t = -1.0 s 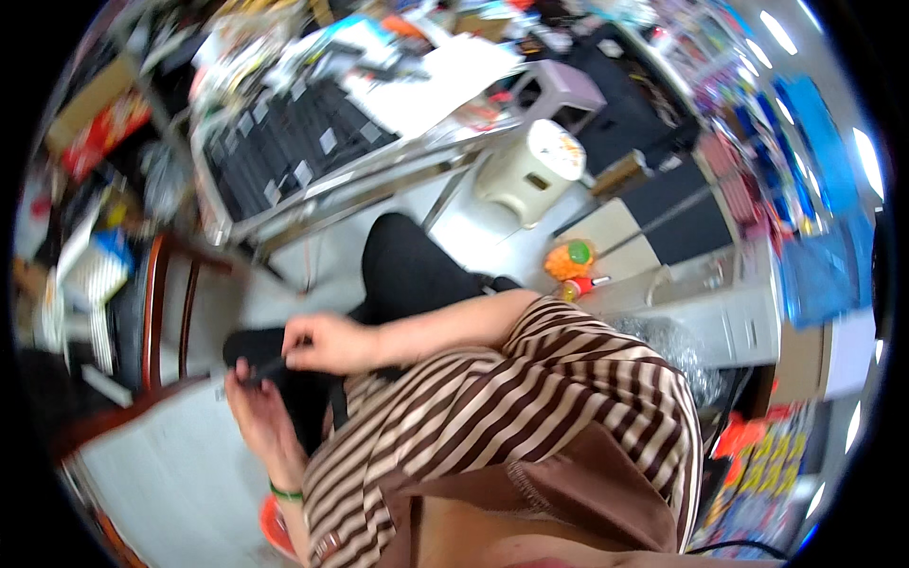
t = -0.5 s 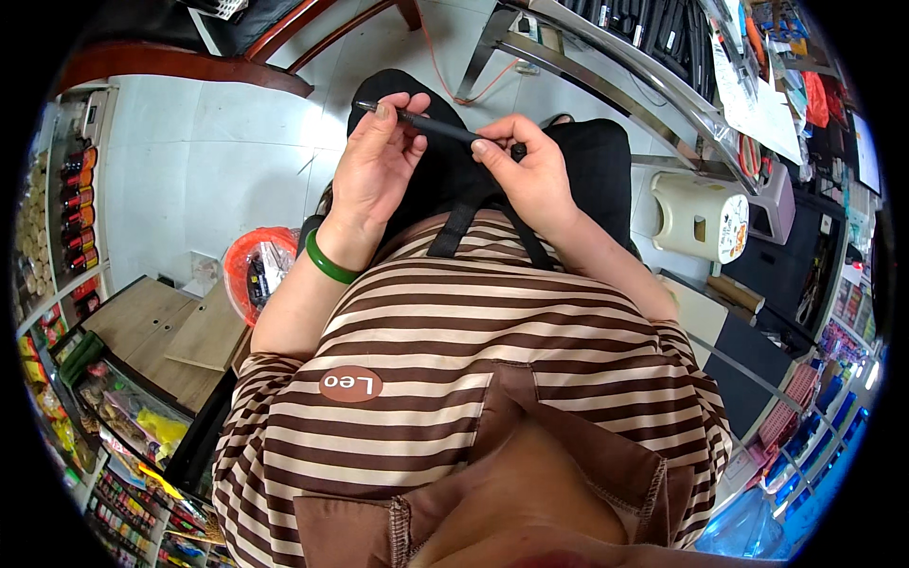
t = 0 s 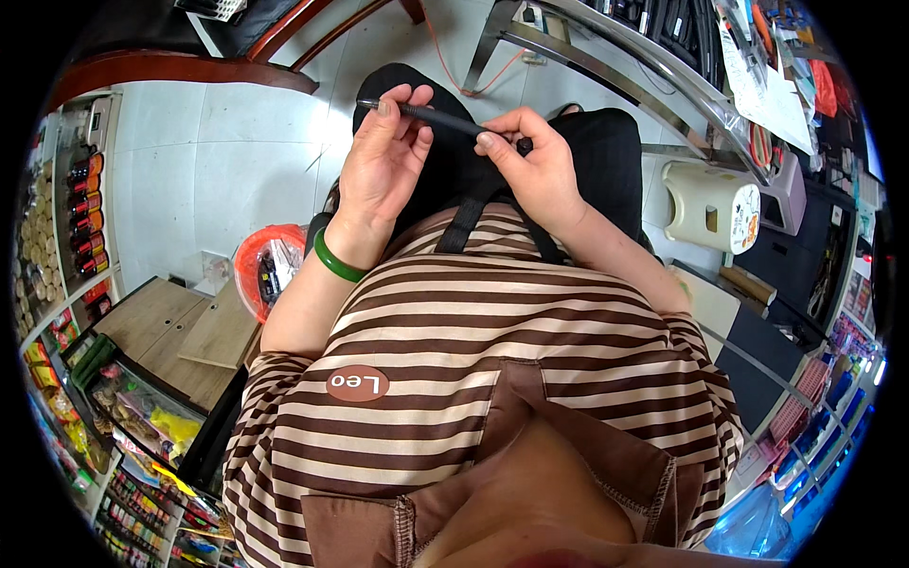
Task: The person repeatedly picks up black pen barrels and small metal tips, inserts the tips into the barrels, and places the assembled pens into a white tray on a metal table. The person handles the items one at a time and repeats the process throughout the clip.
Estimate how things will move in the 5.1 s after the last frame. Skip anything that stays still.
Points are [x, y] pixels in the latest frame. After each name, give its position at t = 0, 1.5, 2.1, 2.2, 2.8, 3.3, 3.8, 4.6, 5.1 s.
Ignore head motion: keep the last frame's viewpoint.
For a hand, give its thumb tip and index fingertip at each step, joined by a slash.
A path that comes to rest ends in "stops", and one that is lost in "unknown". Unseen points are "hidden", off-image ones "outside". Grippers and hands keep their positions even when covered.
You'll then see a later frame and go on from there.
black pen: [445, 121] [444, 119] [448, 133] [449, 131] [448, 127] [449, 132] [451, 143] [457, 190] [767, 133]
left hand: [381, 103]/[403, 91] [385, 104]/[405, 92] [388, 103]/[413, 96] [388, 103]/[413, 96] [390, 105]/[412, 96] [390, 105]/[415, 100] [396, 110]/[419, 107] [464, 151]/[481, 180] [464, 155]/[476, 161]
right hand: [483, 141]/[487, 132] [487, 133]/[484, 138] [488, 142]/[480, 160] [488, 141]/[479, 161] [479, 145]/[483, 145] [480, 147]/[478, 158] [479, 148]/[471, 167] [484, 165]/[469, 146] [736, 105]/[726, 100]

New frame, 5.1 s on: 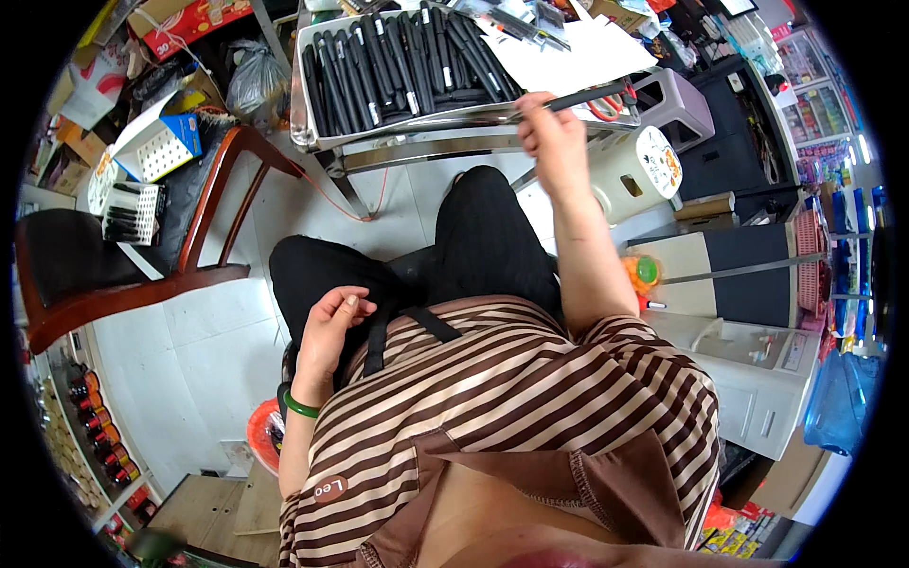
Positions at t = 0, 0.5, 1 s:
black pen: [571, 99] [598, 57] [561, 37]
left hand: [353, 295]/[367, 293] [465, 175]/[489, 132] [506, 110]/[525, 71]
right hand: [526, 103]/[518, 106] [565, 54]/[559, 56] [534, 46]/[535, 51]

